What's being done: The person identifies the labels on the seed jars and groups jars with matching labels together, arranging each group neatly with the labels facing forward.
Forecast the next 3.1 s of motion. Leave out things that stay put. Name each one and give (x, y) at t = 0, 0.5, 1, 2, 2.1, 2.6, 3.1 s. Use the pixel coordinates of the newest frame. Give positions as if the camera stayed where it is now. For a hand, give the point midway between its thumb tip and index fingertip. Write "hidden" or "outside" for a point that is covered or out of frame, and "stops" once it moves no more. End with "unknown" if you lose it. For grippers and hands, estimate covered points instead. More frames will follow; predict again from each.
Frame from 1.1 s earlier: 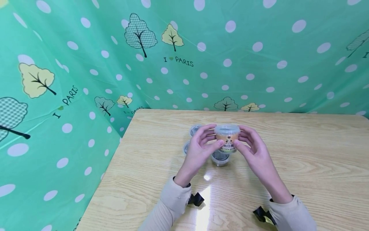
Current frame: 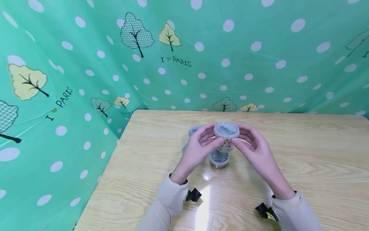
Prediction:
clear plastic seed jar with orange label: (226, 136) (226, 130) (224, 129) (222, 130) (222, 131) (221, 132) (223, 136)
right hand: (234, 134) (233, 129) (231, 127) (227, 129) (227, 130) (225, 132) (227, 134)

